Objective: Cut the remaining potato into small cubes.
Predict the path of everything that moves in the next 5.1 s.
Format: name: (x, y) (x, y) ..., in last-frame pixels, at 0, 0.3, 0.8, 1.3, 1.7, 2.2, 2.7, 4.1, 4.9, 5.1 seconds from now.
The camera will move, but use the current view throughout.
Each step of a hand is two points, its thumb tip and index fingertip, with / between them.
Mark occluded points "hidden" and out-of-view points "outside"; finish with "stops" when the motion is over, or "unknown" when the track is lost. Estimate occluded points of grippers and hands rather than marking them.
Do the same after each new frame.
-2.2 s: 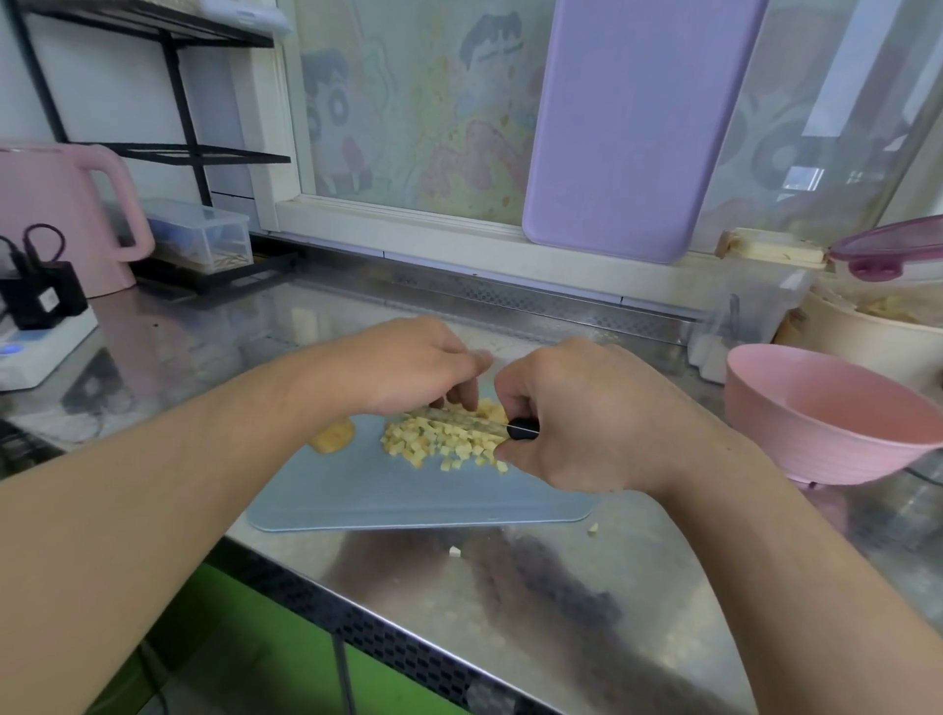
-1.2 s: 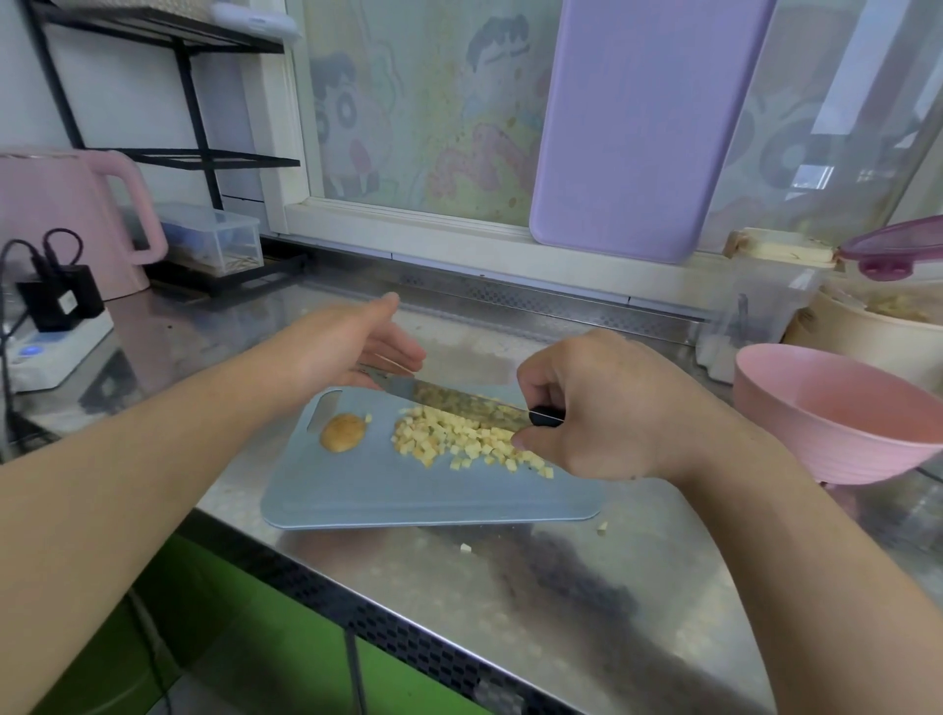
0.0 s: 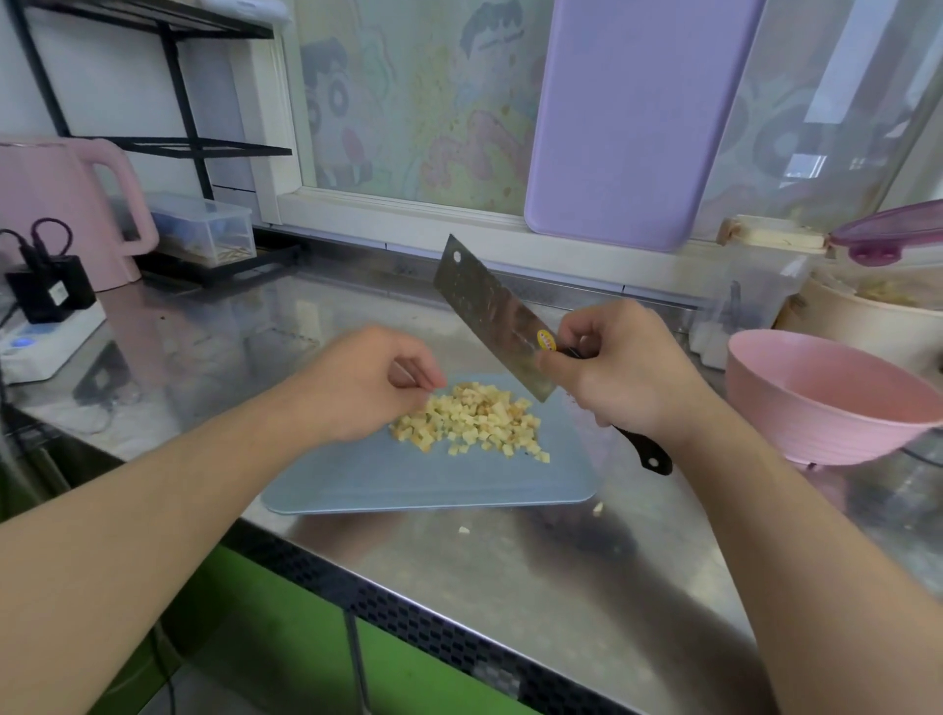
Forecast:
cleaver with black handle: (523, 339) (534, 334) (534, 333) (558, 322) (565, 321) (565, 319) (550, 332) (481, 407) (464, 427) (480, 419)
pile of diced potato: (471, 420) (471, 420) (471, 420) (471, 420) (471, 420) (471, 420) (471, 420) (452, 441) (480, 399) (480, 415)
left hand: (421, 396)/(438, 390) (479, 475)/(485, 467) (482, 497)/(477, 502) (480, 403)/(498, 407) (617, 511)/(614, 493) (570, 485)/(584, 483) (464, 394)/(472, 388) (359, 415)/(360, 403) stops
right hand: (547, 352)/(579, 373) (559, 343)/(593, 366) (557, 341)/(593, 365) (585, 336)/(620, 354) (596, 338)/(626, 353) (595, 340)/(623, 356) (578, 348)/(587, 373) (516, 415)/(526, 429) (496, 427)/(499, 452) (519, 418)/(528, 443)

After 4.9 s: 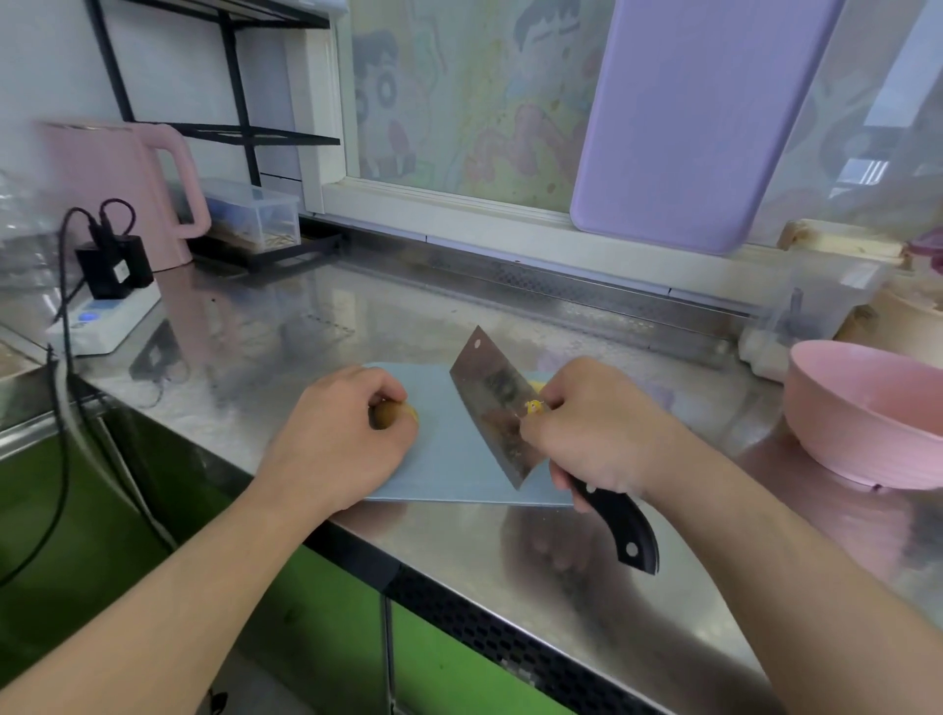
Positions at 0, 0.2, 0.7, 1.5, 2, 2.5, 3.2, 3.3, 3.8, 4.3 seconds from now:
cleaver with black handle: (514, 423) (531, 416) (510, 416) (501, 423) (501, 423) (499, 413) (500, 421) (499, 421) (475, 408) (477, 413)
round potato piece: (392, 416) (395, 417) (430, 424) (445, 430) stops
pile of diced potato: (536, 395) (535, 413) (533, 456) stops
left hand: (405, 401)/(406, 392) (405, 405)/(405, 390) (422, 431)/(428, 401) (444, 434)/(445, 411) (433, 422)/(445, 417) (440, 431)/(445, 424) stops
right hand: (548, 426)/(551, 451) (571, 417)/(581, 444) (549, 420)/(556, 445) (539, 427)/(552, 447) (530, 421)/(552, 442) (524, 399)/(552, 434) (528, 406)/(556, 434) (522, 402)/(554, 432) (493, 388)/(510, 414) (496, 427)/(509, 434)

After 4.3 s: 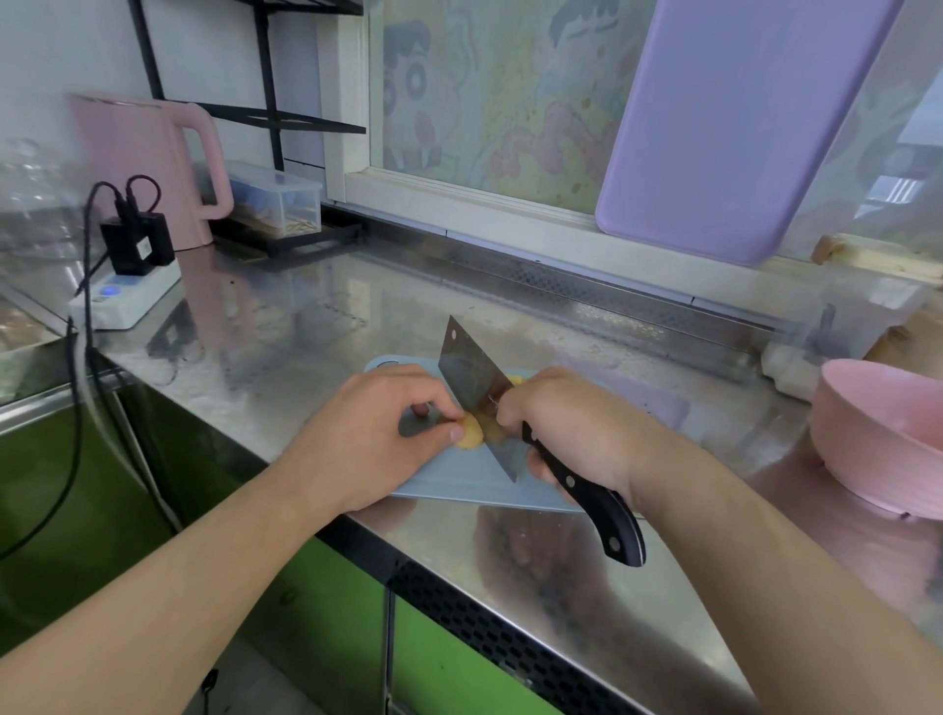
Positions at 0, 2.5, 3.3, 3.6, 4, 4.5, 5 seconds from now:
cleaver with black handle: (497, 413) (492, 415) (518, 397) (506, 411) (499, 420) (485, 415) (486, 417)
right hand: (515, 428)/(529, 436) (519, 420)/(516, 444) (536, 407)/(548, 427) (537, 419)/(534, 431) (539, 430)/(546, 450) (520, 424)/(510, 440) (508, 432)/(507, 439)

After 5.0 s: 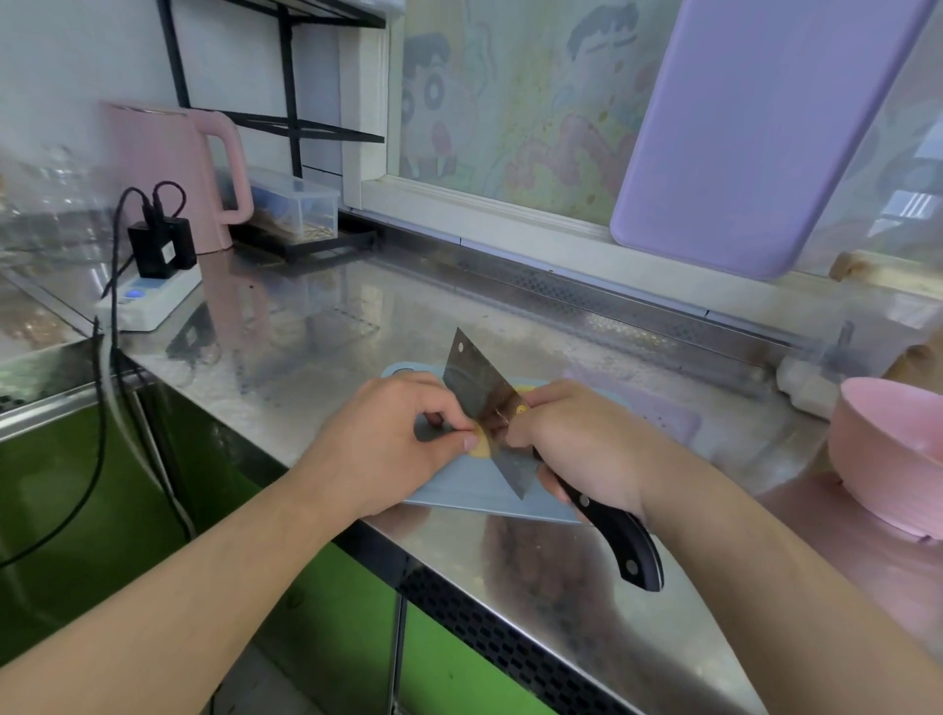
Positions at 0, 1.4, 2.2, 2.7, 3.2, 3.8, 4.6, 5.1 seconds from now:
left hand: (475, 437)/(473, 438) (469, 435)/(464, 438) (465, 436)/(463, 441) (463, 436)/(463, 440) (468, 442)/(461, 444) (471, 441)/(461, 443) (456, 437)/(458, 444) (452, 437)/(457, 446)
right hand: (525, 444)/(525, 451) (507, 425)/(496, 435) (536, 438)/(556, 459) (534, 433)/(556, 469) (519, 434)/(521, 460) (510, 433)/(503, 448) (542, 436)/(529, 441) (530, 458)/(549, 466)

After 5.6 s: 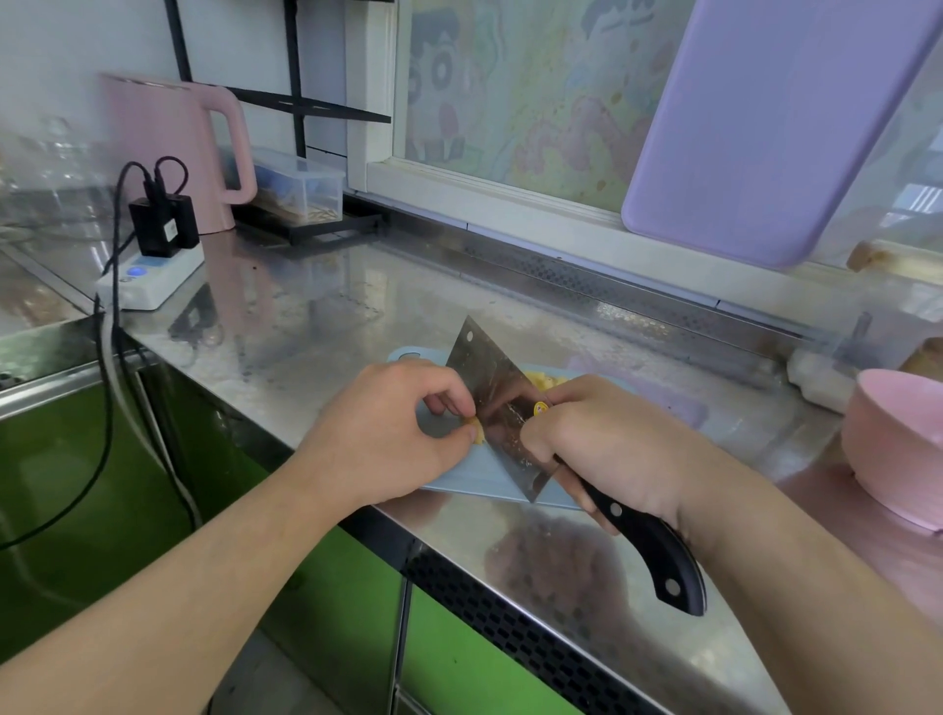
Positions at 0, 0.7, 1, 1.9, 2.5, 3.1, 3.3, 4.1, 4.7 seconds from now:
cleaver with black handle: (514, 425) (524, 414) (524, 408) (503, 419) (505, 434) (512, 423) (527, 412) (583, 380) (581, 381)
left hand: (474, 430)/(473, 419) (476, 427)/(472, 418) (463, 423)/(472, 422) (462, 425)/(465, 430) (465, 424)/(462, 428) (465, 421)/(465, 427) (463, 420)/(463, 426) (471, 414)/(506, 401) (516, 442)/(517, 425)
right hand: (553, 455)/(554, 462) (563, 450)/(548, 466) (550, 425)/(535, 452) (529, 428)/(514, 439) (523, 426)/(519, 446) (534, 451)/(539, 460) (553, 432)/(543, 448) (597, 402)/(609, 410) (600, 412)/(607, 413)

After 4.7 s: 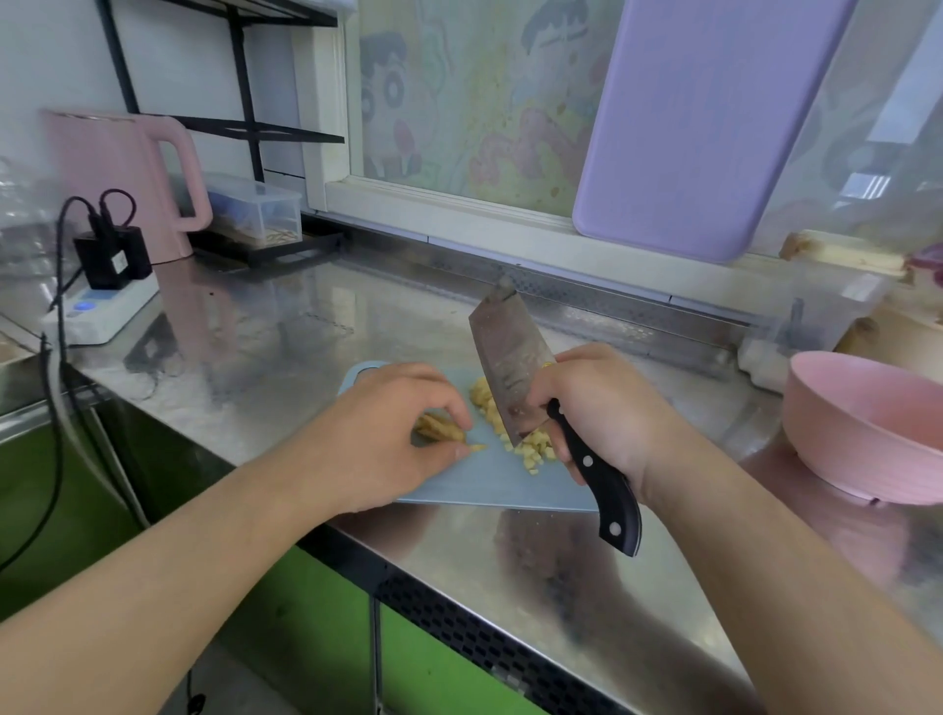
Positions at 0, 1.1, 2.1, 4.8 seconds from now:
cleaver with black handle: (523, 383) (523, 383) (493, 423) (471, 417)
left hand: (468, 447)/(469, 431) (453, 442)/(452, 420) (435, 435)/(439, 424) (437, 429)/(444, 426)
right hand: (543, 412)/(548, 412) (545, 406)/(547, 408) (518, 440)/(527, 445) (487, 401)/(493, 432)

